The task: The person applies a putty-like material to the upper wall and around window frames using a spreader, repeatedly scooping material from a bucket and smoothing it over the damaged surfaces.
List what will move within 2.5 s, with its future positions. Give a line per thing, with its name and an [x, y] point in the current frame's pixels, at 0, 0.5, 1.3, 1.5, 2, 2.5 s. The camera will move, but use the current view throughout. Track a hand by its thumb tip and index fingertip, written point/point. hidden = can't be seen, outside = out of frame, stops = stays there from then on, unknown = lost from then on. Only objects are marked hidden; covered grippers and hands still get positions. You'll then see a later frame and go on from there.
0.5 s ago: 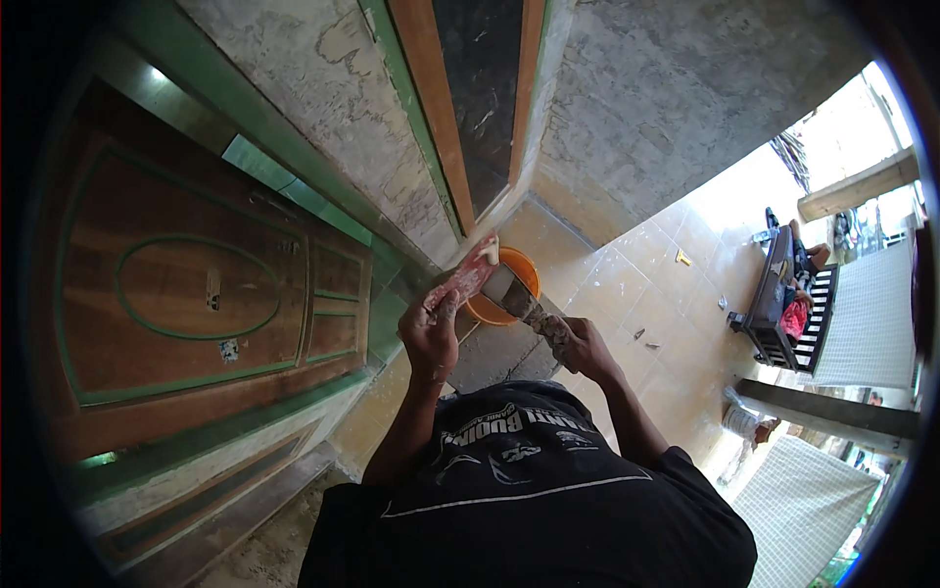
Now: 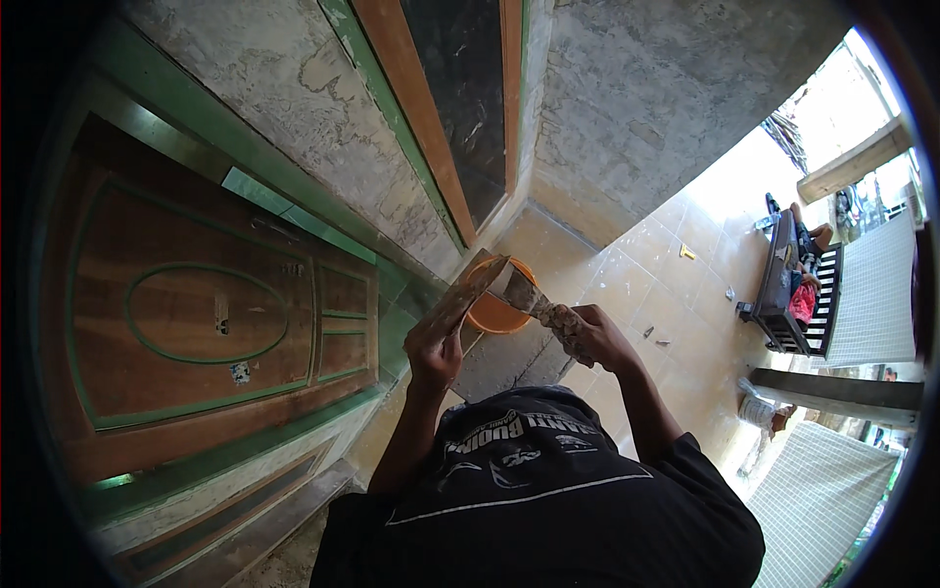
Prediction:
red plastic spreader: [463, 297] [450, 295] [446, 327] [435, 320] [438, 290] [477, 313]
metal putty knife: [545, 310] [548, 314] [531, 315] [544, 313] [521, 321] [540, 285]
left hand: [454, 317]/[462, 298] [440, 325]/[456, 311] [427, 322]/[433, 300] [413, 323]/[419, 300] [425, 311]/[419, 299] [454, 325]/[450, 307]
right hand: [561, 305]/[554, 335] [574, 317]/[575, 342] [560, 325]/[553, 299] [573, 327]/[567, 303] [558, 332]/[545, 359] [559, 312]/[535, 320]

